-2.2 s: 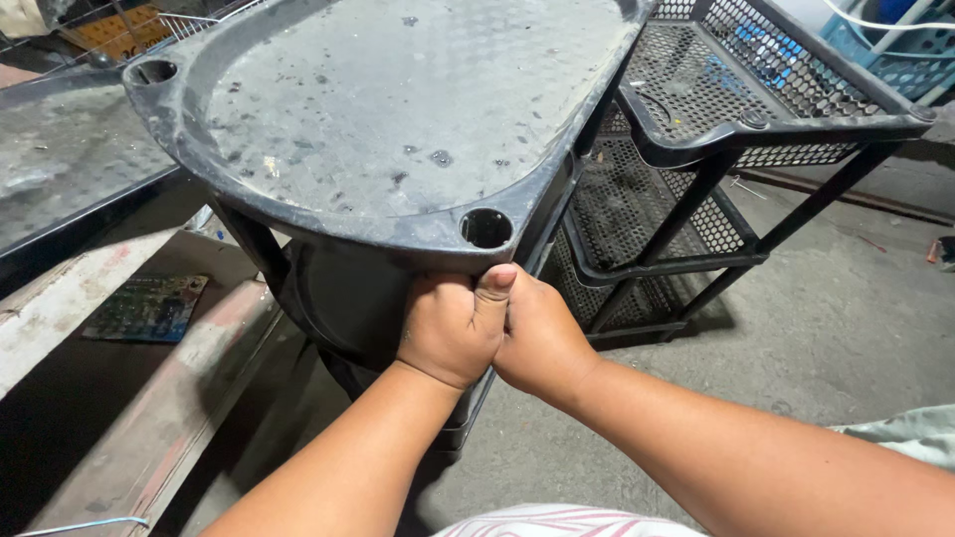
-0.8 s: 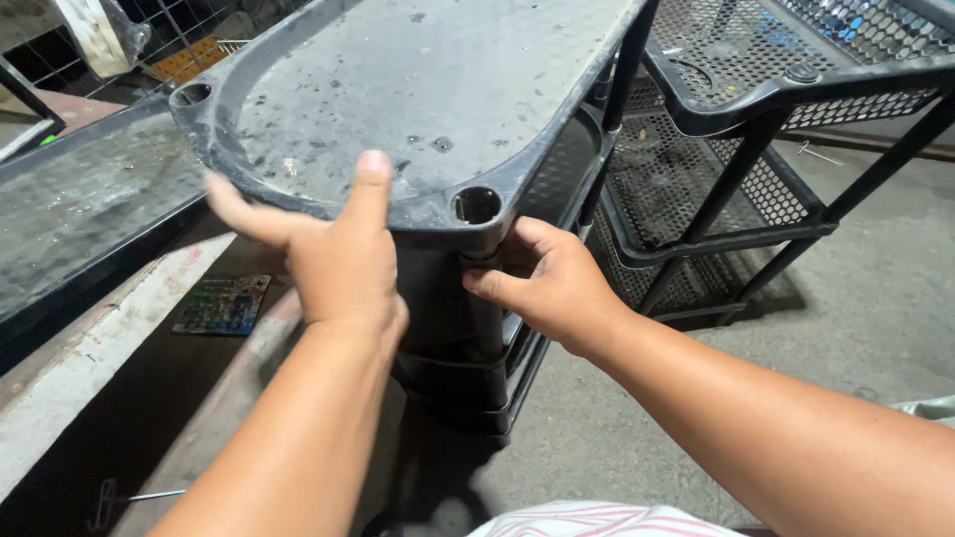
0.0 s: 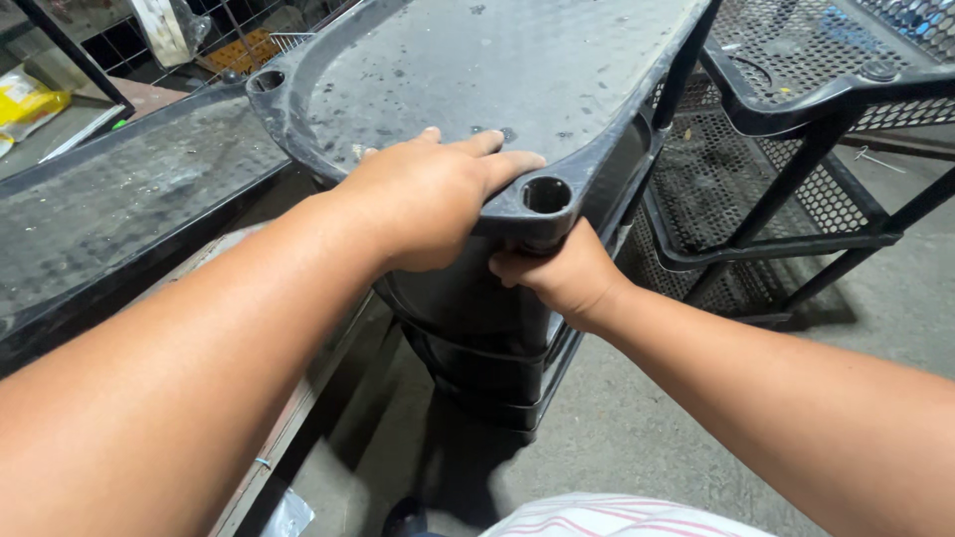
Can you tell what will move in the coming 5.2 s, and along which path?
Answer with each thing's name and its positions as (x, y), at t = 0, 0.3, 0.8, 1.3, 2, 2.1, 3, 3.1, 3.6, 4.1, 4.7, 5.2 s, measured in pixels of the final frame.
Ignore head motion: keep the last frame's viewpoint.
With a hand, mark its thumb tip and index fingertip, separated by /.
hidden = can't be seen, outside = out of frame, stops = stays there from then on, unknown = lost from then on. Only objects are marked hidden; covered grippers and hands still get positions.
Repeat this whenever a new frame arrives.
left hand: (443, 236)/(540, 160) (444, 230)/(538, 161) (444, 228)/(544, 161) (429, 223)/(540, 160) (422, 218)/(534, 156) (425, 219)/(535, 157) (432, 219)/(538, 154) (445, 220)/(537, 156) (440, 228)/(544, 164) (436, 220)/(544, 149) (453, 237)/(552, 158) (446, 232)/(553, 161)
right hand: (498, 272)/(500, 245) (495, 258)/(505, 255) (500, 279)/(517, 251) (579, 292)/(623, 231) (683, 216)/(619, 240) (685, 203)/(615, 233) (647, 119)/(571, 96) (644, 158)/(581, 145) (655, 143)/(572, 126) (658, 101)/(574, 87) (499, 272)/(506, 243) (493, 267)/(502, 250)

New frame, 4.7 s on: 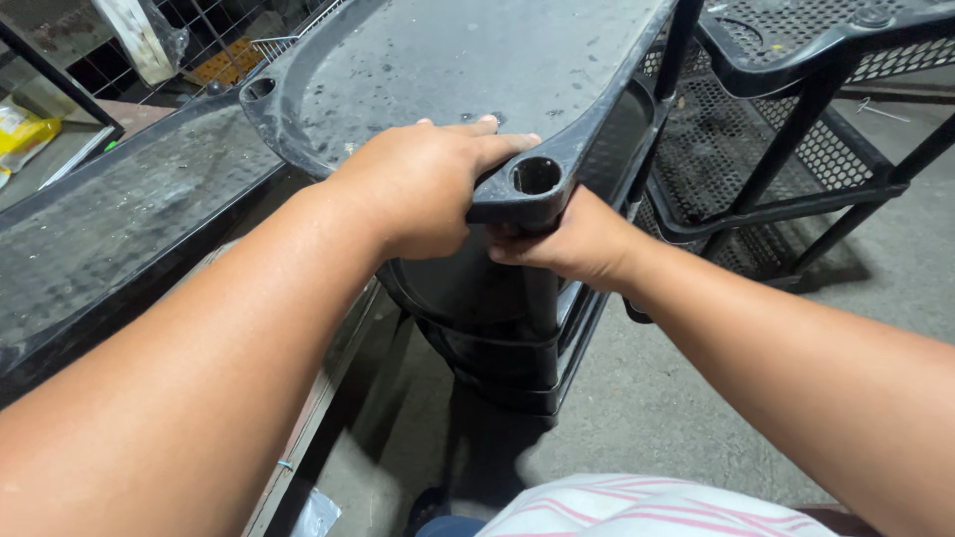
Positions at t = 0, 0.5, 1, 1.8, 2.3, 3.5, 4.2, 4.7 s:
black oval plastic shelf tray: (470, 63) (470, 55) (482, 50) (450, 78) (473, 54) (442, 58) (448, 73) (449, 58)
black tiered plastic rack: (492, 306) (497, 311) (499, 303) (509, 312) (493, 296) (515, 296) (495, 310) (495, 310)
left hand: (444, 226)/(538, 136) (436, 222)/(539, 140) (445, 225)/(534, 139) (554, 288)/(509, 265) (562, 292)/(539, 267) (526, 269)/(512, 216) (519, 240)/(509, 227) (457, 208)/(433, 153)
right hand: (494, 258)/(499, 227) (488, 254)/(496, 235) (496, 263)/(497, 232) (670, 193)/(616, 194) (668, 30)/(563, 33) (580, 23)/(524, 28) (584, 132)/(572, 131) (657, 174)/(647, 148)

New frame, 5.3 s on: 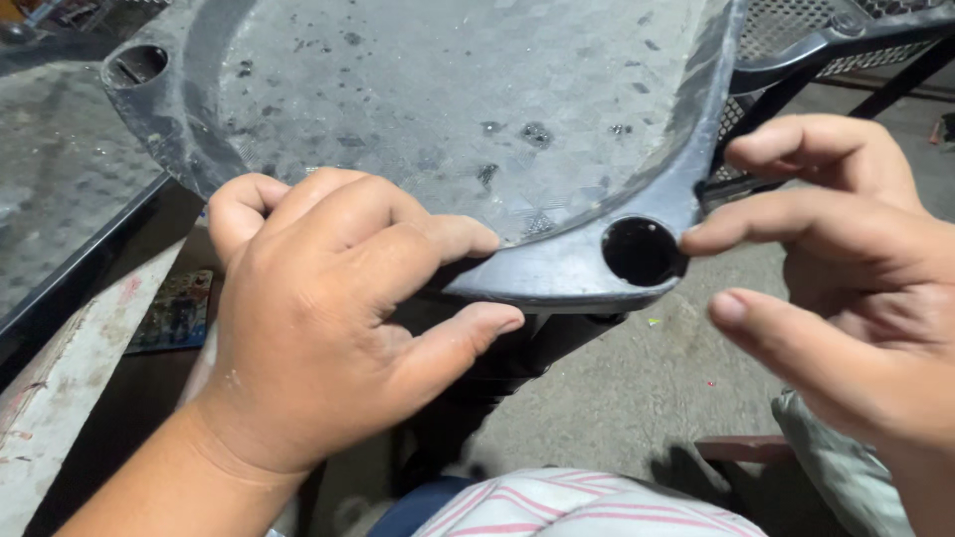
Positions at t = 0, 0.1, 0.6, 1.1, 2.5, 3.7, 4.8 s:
black oval plastic shelf tray: (455, 82) (457, 83) (460, 89) (454, 86) (452, 59) (455, 59) (570, 26)
black tiered plastic rack: (500, 365) (500, 365) (500, 365) (500, 365) (500, 365) (452, 350) (504, 339)
left hand: (512, 320)/(478, 255) (518, 323)/(483, 257) (533, 333)/(498, 272) (528, 332)/(491, 275) (504, 322)/(474, 268) (104, 70)/(202, 82) (350, 267)/(385, 206)
right hand: (709, 308)/(707, 249) (688, 312)/(682, 250) (623, 346)/(650, 281) (614, 345)/(642, 281) (793, 229)/(809, 157) (521, 308)/(525, 266) (793, 158)/(781, 122)

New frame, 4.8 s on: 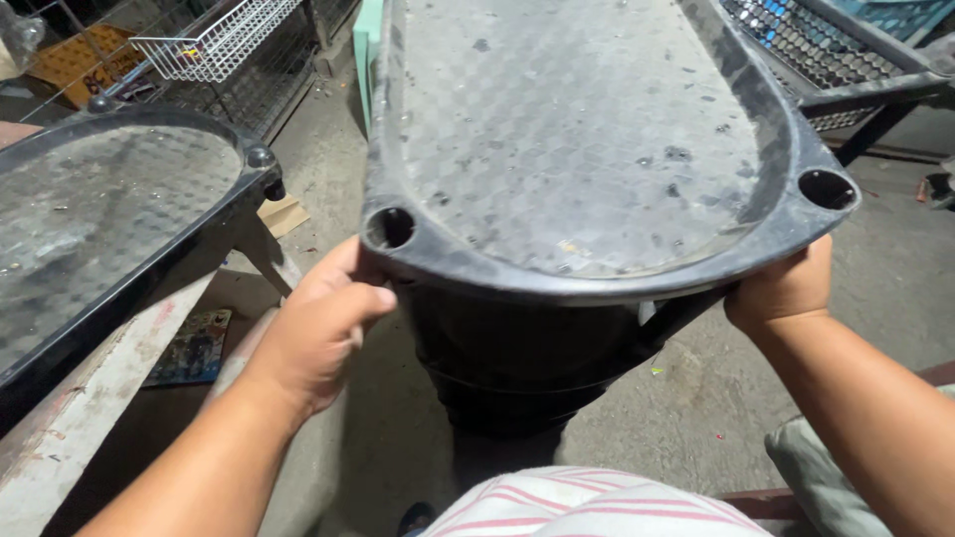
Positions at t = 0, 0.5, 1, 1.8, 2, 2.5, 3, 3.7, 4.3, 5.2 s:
black oval plastic shelf tray: (567, 104) (624, 56) outside (503, 71) (474, 106) (425, 122) (421, 87) (373, 167) (307, 266) (234, 366)
black plastic leg tube: hidden hidden (652, 53) (652, 53) (652, 53) (652, 53) (649, 11) outside (442, 5) (442, 157)
black tiered plastic rack: (515, 351) (536, 314) (536, 280) (491, 285) stops
left hand: (387, 286)/(416, 238) (455, 189)/(458, 165) outside (243, 148)/(258, 109) (206, 170)/(244, 120) (176, 202)/(215, 186) (212, 141)/(179, 73) (248, 315)/(284, 316) (264, 221)/(297, 252) (222, 334)/(216, 309)
right hand: (746, 206)/(737, 180) (758, 209)/(752, 205) (756, 215)/(753, 211) (786, 60)/(679, 96) (657, 108)/(619, 120) (534, 181)/(549, 159) (591, 192)/(558, 162) (422, 172)/(434, 124) (271, 229)/(288, 196) (371, 222)/(361, 205)

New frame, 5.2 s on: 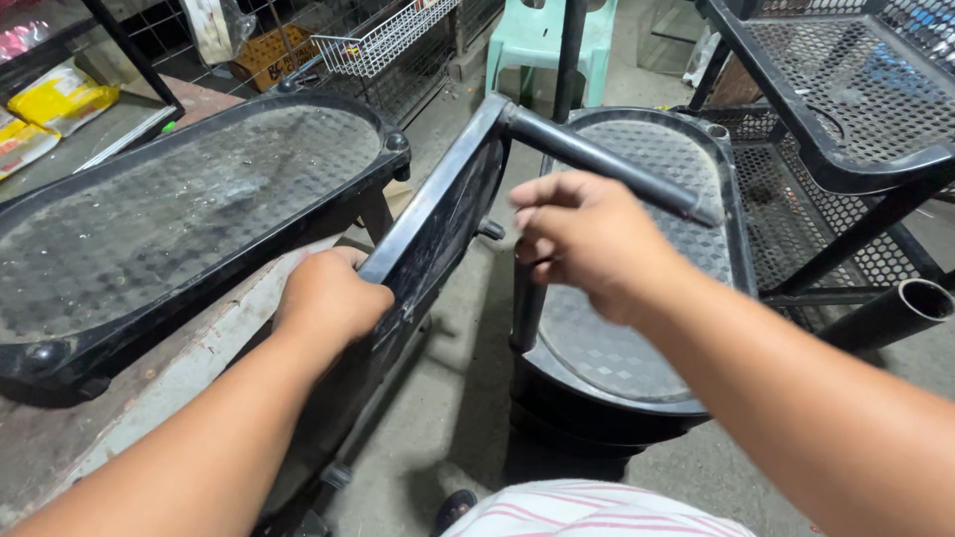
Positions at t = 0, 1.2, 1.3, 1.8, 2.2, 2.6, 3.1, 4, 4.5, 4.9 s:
black oval plastic shelf tray: (380, 321) (376, 318) (367, 323) (363, 326) (362, 339) (354, 342) (358, 338) (357, 346) (339, 316) (339, 312)
black plastic leg tube: (612, 167) (629, 220) (645, 237) (624, 243) (664, 271) (637, 271) (643, 247) (634, 256) (641, 242) (637, 210)
left hand: (378, 292)/(375, 271) (375, 315)/(353, 307) (365, 314)/(344, 301) (366, 331)/(346, 317) (355, 341)/(338, 324) (358, 344)/(341, 321) (358, 337)/(337, 318) (350, 338)/(331, 327) (346, 325)/(327, 307) (326, 313)/(305, 298)
right hand: (525, 218)/(517, 202) (615, 253)/(628, 233) (616, 246)/(622, 242) (615, 278)/(621, 244) (646, 290)/(625, 284) (606, 296)/(609, 272) (634, 298)/(628, 265) (633, 307)/(638, 272) (647, 302)/(655, 278) (672, 259)/(644, 266)

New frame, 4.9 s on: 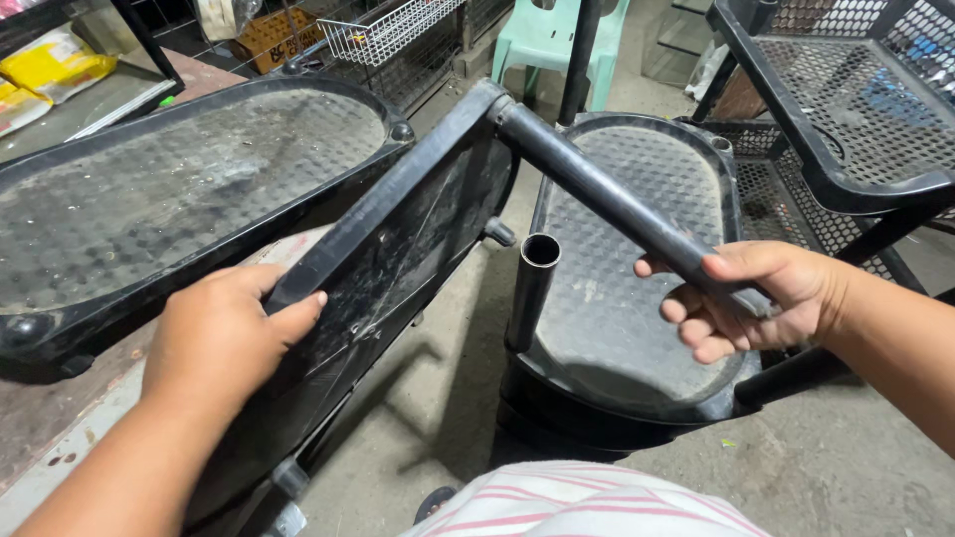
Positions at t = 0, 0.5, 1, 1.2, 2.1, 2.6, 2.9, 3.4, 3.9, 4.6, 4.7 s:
black oval plastic shelf tray: (328, 306) (326, 305) (327, 298) (310, 301) (323, 311) (334, 321) (338, 307) (349, 320) (355, 310) (358, 303) (359, 302)
black plastic leg tube: (634, 216) (623, 234) (655, 240) (624, 226) (617, 238) (641, 258) (640, 244) (638, 260) (658, 264) stops
left hand: (315, 306)/(293, 289) (317, 306)/(289, 289) (305, 303)/(282, 274) (313, 309)/(290, 286) (323, 315)/(305, 299) (323, 318)/(307, 300) (339, 314)/(321, 298) (346, 315)/(330, 297) (348, 301)/(324, 282) (353, 289)/(329, 264) (357, 294)/(334, 268)
right hand: (669, 267)/(640, 273) (640, 311)/(649, 281) (693, 296)/(632, 286) (631, 306)/(629, 278) (622, 301)/(633, 275) (635, 308)/(622, 297) (625, 302)/(640, 270) (634, 314)/(646, 285) (679, 303)/(645, 301) (673, 298)/(634, 295) (654, 316)/(633, 290)

